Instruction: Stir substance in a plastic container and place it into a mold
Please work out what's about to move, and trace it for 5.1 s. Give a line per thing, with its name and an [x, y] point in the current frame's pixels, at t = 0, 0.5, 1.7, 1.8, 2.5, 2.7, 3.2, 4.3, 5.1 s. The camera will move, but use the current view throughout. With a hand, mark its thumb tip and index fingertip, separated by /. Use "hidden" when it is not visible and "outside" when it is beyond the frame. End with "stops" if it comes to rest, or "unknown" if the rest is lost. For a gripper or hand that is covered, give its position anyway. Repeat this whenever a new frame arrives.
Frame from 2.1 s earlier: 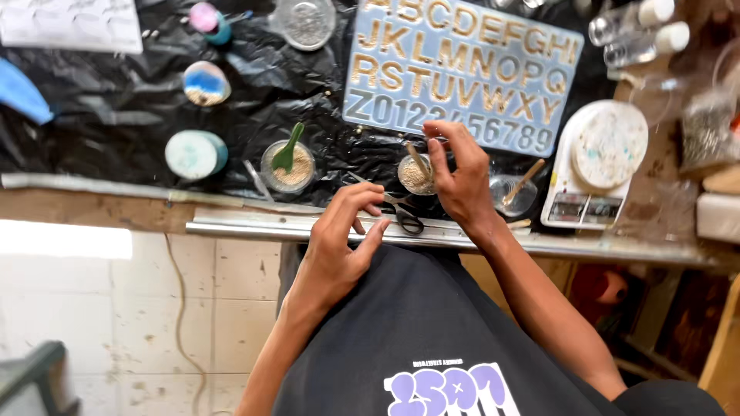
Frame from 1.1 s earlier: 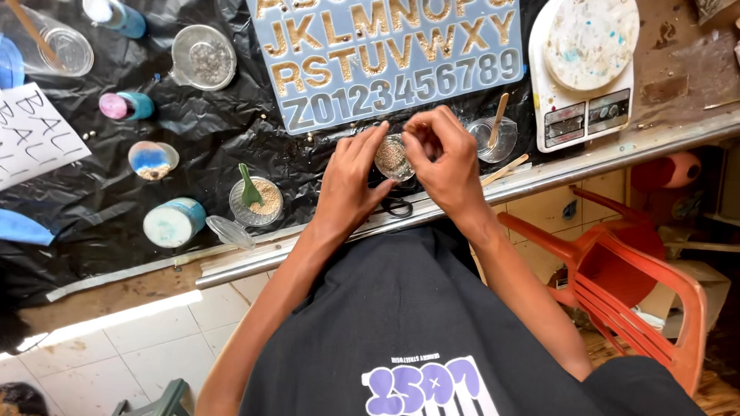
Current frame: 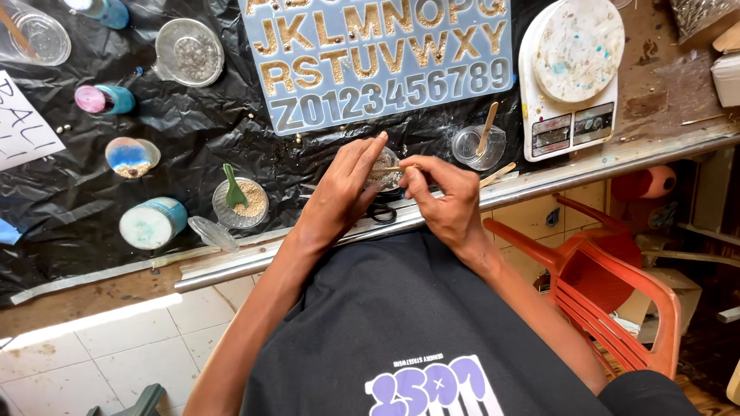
plastic cup of sandy mixture: [385, 171] [382, 169] [371, 162] [370, 161] stops
wooden stirring stick: [387, 169] [385, 166] [372, 170] [370, 155] [367, 153] [374, 149] [373, 148] [372, 144] [368, 179]
left hand: [377, 186]/[386, 133] [376, 184]/[383, 133] [360, 177]/[365, 127] [361, 177]/[366, 127] [359, 179]/[367, 128] [360, 179]/[365, 126] [364, 181]/[361, 119] [363, 185]/[351, 113] [357, 185]/[353, 115]
right hand: [410, 167]/[398, 164] [406, 165]/[394, 163] [388, 165]/[377, 164] [390, 157]/[378, 154] [387, 155]/[377, 153] [398, 157]/[388, 153] [387, 157]/[377, 152] [375, 136]/[365, 137] [380, 181]/[370, 181]

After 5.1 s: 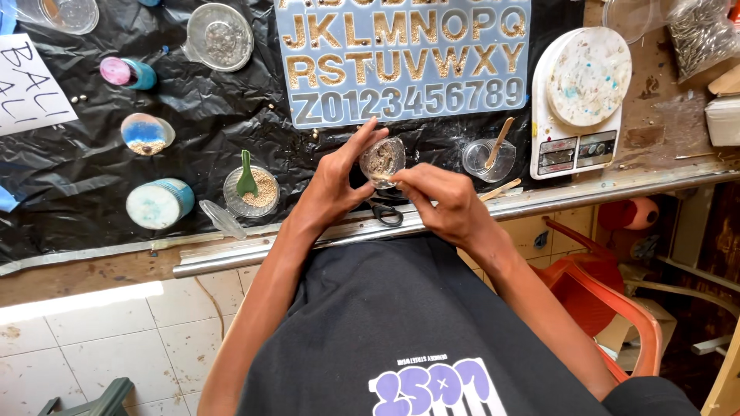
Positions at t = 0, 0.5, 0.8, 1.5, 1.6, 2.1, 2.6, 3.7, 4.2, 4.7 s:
wooden stirring stick: [386, 178] [392, 177] [388, 174] [392, 176] [386, 160] [399, 174] [403, 163] [397, 145] stops
left hand: [370, 185]/[377, 115] [371, 186]/[380, 119] [370, 187]/[382, 120] [371, 186]/[384, 123] [372, 187]/[383, 122] [373, 185]/[382, 120] [369, 184]/[383, 120] [360, 195]/[385, 132] [288, 254]/[278, 255] [248, 259]/[219, 254]
right hand: [398, 182]/[388, 181] [405, 180]/[397, 179] [405, 176]/[396, 177] [413, 181]/[400, 176] [413, 171]/[399, 166] [420, 177]/[411, 174] [424, 172]/[414, 168] [433, 159]/[434, 123] [301, 194]/[277, 176] [234, 177]/[228, 154]

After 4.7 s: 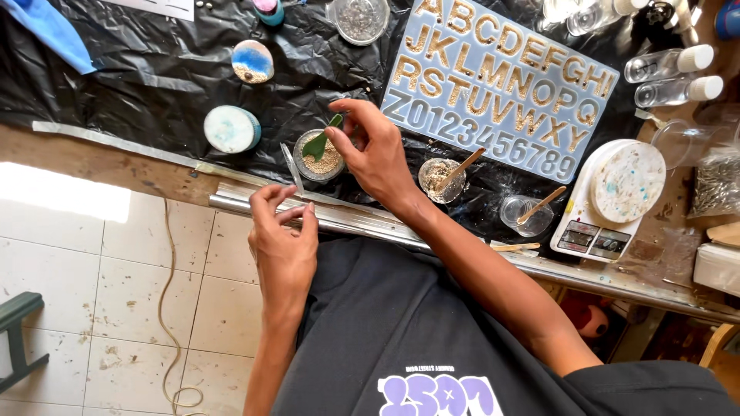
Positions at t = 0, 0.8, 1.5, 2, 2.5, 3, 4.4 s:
clear plastic resin cup: [525, 214] [525, 214] [523, 207] [515, 212] [514, 226] [434, 210] [439, 192]
wooden stirring stick: [541, 205] [541, 205] [541, 188] [538, 201] [542, 217] [478, 212] [480, 181]
left hand: [306, 207]/[282, 191] [473, 232]/[463, 190] [516, 226]/[548, 185] [508, 231]/[544, 184] [515, 247]/[547, 200] [444, 233]/[450, 189] [455, 211]/[459, 170]
right hand: [327, 129]/[331, 106] [573, 215]/[586, 200] [552, 190]/[555, 179] [567, 191]/[564, 185] [581, 208]/[579, 200] [500, 215]/[509, 206] [506, 181]/[511, 174]

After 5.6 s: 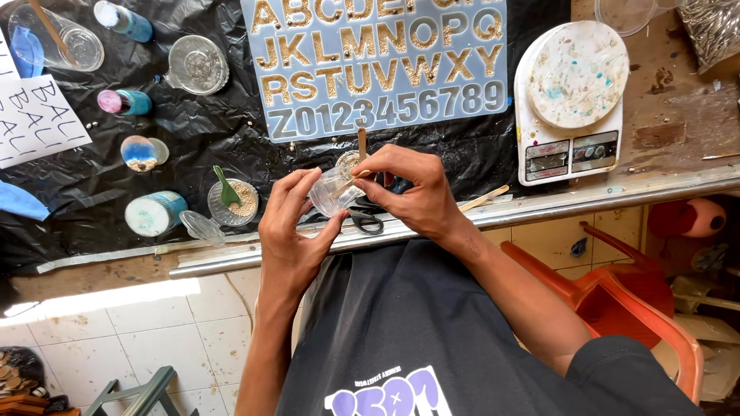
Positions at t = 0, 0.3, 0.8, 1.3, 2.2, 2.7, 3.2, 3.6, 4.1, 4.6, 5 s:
wooden stirring stick: [350, 183] [352, 177] [362, 170] [367, 166] [375, 164] [361, 176] [380, 161] [378, 163] [371, 171] [373, 167] [372, 165]
right hand: [356, 178]/[350, 173] [360, 171]/[355, 166] [367, 165]/[364, 159] [373, 160]/[368, 154] [382, 158]/[378, 150] [364, 173]/[359, 168] [387, 154]/[383, 146] [384, 156]/[381, 146] [376, 164]/[374, 159] [379, 161]/[375, 158] [379, 157]/[375, 151]

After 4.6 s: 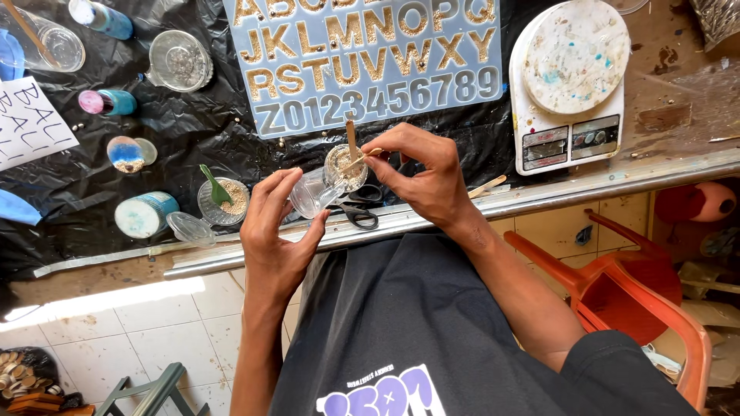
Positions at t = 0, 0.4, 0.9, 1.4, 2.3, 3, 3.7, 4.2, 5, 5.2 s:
clear plastic resin cup: [313, 193] [308, 194] [298, 199] [311, 213] [317, 209] [316, 212] [416, 204] [456, 165] stops
wooden stirring stick: [360, 161] [360, 158] [365, 155] [371, 157] [367, 163] [382, 161] [452, 187] [473, 146] [465, 154] [465, 154]
left hand: [326, 211]/[300, 169] [322, 210]/[294, 171] [321, 216]/[279, 187] [332, 231]/[284, 192] [339, 222]/[299, 186] [340, 223]/[302, 190] [432, 221]/[417, 182] [448, 184]/[451, 135] [345, 203]/[300, 156] [353, 194]/[309, 139]
right hand: [366, 155]/[361, 151] [366, 150]/[361, 144] [374, 148]/[369, 138] [381, 150]/[380, 138] [376, 157]/[377, 147] [397, 151]/[400, 137] [464, 179]/[470, 169] [490, 146]/[486, 133] [369, 146]/[369, 110] [346, 144]/[344, 122]

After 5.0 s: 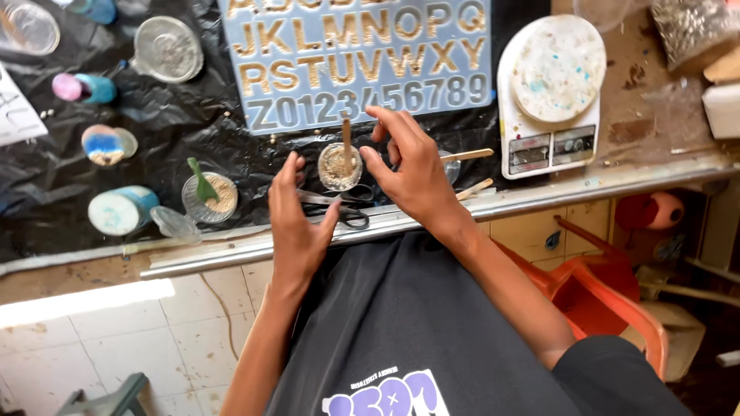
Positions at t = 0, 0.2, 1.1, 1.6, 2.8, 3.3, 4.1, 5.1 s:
wooden stirring stick: [347, 144] [344, 141] [352, 155] [357, 152] [367, 157] [365, 155] [351, 167] [355, 185]
left hand: [336, 202]/[293, 153] [344, 194]/[303, 136] [336, 185]/[317, 145] [348, 184]/[328, 136] [356, 182]/[341, 148] [362, 179]/[337, 140] [365, 191]/[330, 147] [359, 190]/[331, 147]
right hand: [366, 145]/[367, 109] [341, 142]/[339, 121] [349, 152]/[339, 148] [356, 150]/[345, 147] [368, 155]/[358, 154] [375, 155]/[362, 147] [368, 170]/[358, 170] [370, 183]/[360, 185]

